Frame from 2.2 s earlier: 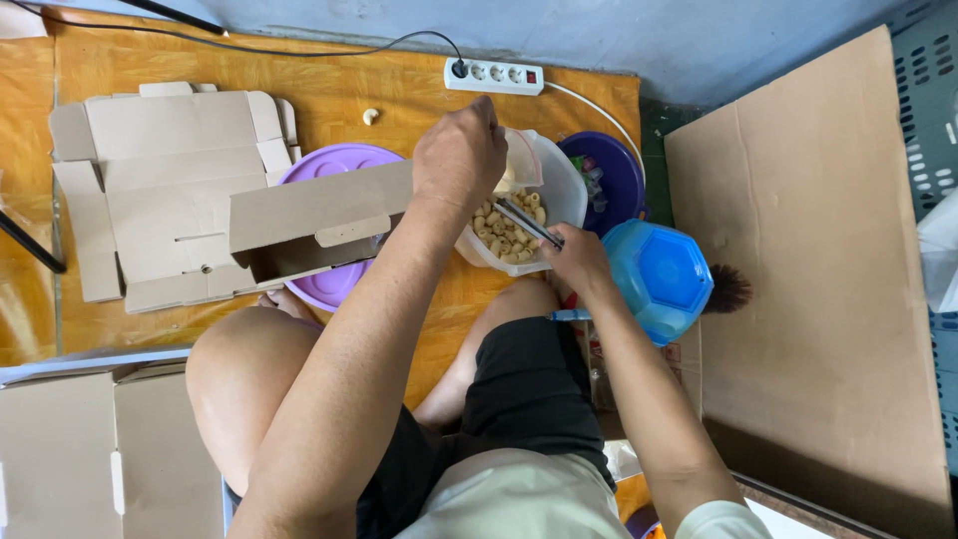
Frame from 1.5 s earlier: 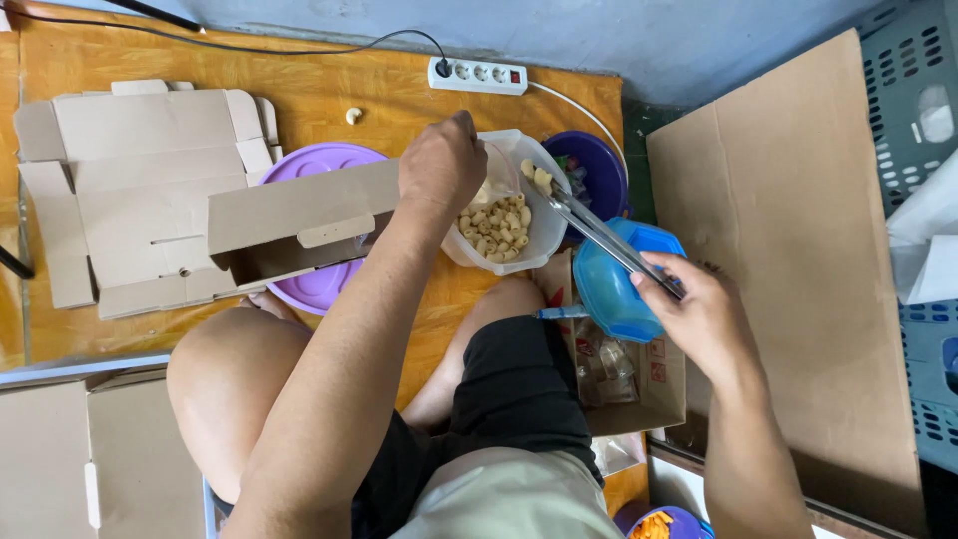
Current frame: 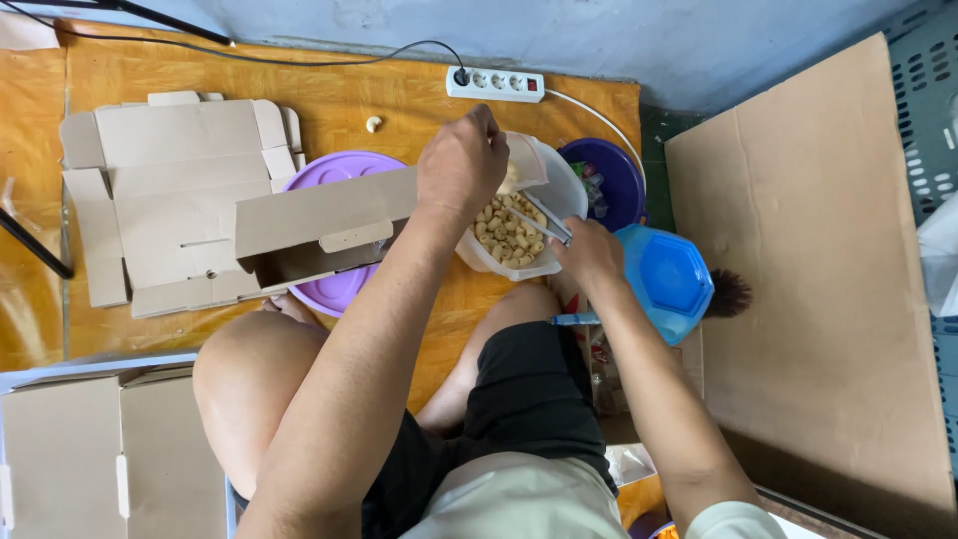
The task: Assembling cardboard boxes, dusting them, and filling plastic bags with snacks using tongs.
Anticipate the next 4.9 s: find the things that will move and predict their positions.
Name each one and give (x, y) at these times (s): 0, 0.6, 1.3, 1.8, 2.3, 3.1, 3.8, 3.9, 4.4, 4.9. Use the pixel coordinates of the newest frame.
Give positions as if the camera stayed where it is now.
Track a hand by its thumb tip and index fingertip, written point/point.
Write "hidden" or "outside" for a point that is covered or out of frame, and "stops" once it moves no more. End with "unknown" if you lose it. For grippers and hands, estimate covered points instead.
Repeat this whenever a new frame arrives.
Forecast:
metal tongs: (542, 222) (539, 217) (539, 215) (553, 219) (611, 234) (675, 226) (632, 418) (633, 410) (627, 418) hidden
small clear zip bag of snacks: (519, 166) (521, 168) (521, 170) (520, 172) (515, 175) (514, 180) (530, 202) (534, 208) (558, 237) (536, 267)
left hand: (501, 143)/(493, 142) (504, 143)/(496, 143) (507, 144)/(497, 144) (506, 144)/(495, 146) (501, 147)/(492, 150) (501, 153)/(495, 157) (503, 169)/(497, 178) (506, 177)/(501, 187) (540, 205)/(530, 206) (553, 245)/(534, 215)
right hand: (552, 239)/(566, 225) (548, 229)/(560, 214) (553, 224)/(563, 211) (569, 234)/(577, 224) (645, 279)/(650, 261) (701, 305)/(717, 279) (633, 451)/(626, 454) (632, 440)/(630, 444) (633, 378)/(651, 360) (526, 270)/(560, 205)

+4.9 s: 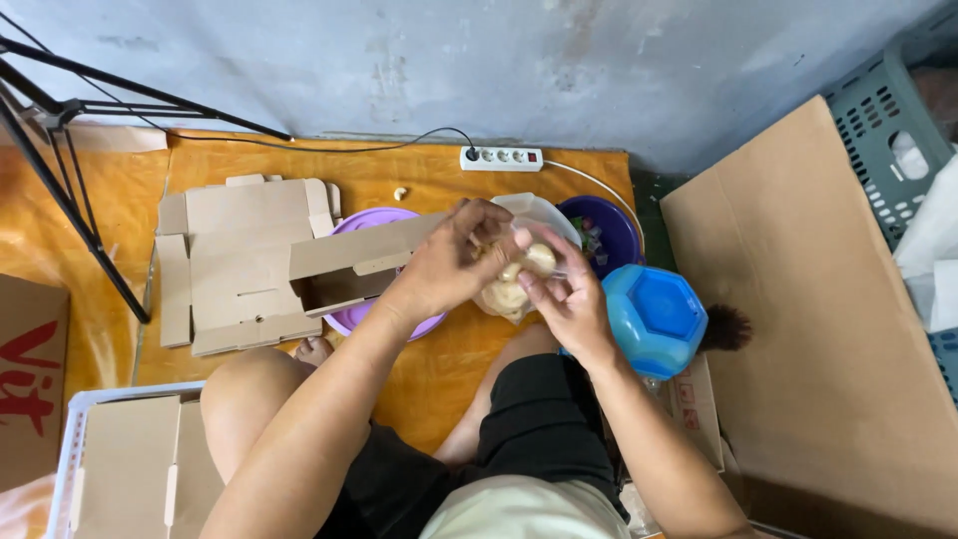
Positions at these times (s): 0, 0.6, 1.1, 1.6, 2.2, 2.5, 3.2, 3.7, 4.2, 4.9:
small clear zip bag of snacks: (519, 269) (507, 251) (494, 257) (495, 263) (490, 263) (462, 277) (359, 282) (371, 284) stops
blue hexagonal lid: (653, 319) (653, 319) (653, 319) (653, 319) (653, 319) (653, 319) (653, 319) (653, 319) (650, 318) (673, 303)
left hand: (525, 241)/(515, 229) (501, 274)/(498, 232) (501, 245)/(500, 234) (488, 219)/(492, 215) (487, 222)/(490, 221) (470, 214)/(474, 206) (379, 160)/(387, 173) (392, 183)/(395, 182) (413, 243)/(412, 217) (452, 249)/(427, 232)
right hand: (515, 277)/(539, 225) (520, 275)/(539, 219) (549, 238)/(544, 219) (557, 236)/(553, 235) (557, 242)/(558, 236) (520, 253)/(520, 245) (396, 288)/(398, 286) (394, 333)/(392, 325) (683, 307)/(707, 311) (708, 313)/(718, 323)

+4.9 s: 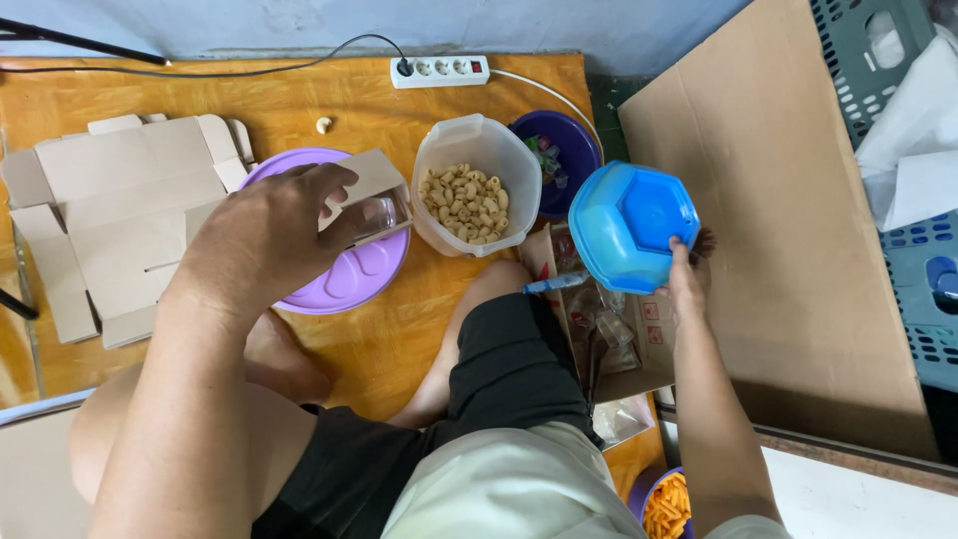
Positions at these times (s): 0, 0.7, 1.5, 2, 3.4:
blue hexagonal lid: (635, 226) (481, 180) (477, 184) (475, 182) (490, 184)
left hand: (384, 210)/(351, 187) (371, 216)/(353, 188) (378, 222)/(364, 194) (380, 228)/(370, 197) (122, 240)/(150, 245)
right hand: (671, 236)/(680, 243) (532, 177)/(550, 184) (526, 179)/(546, 183) (520, 180)/(542, 187) (492, 277)/(487, 253)

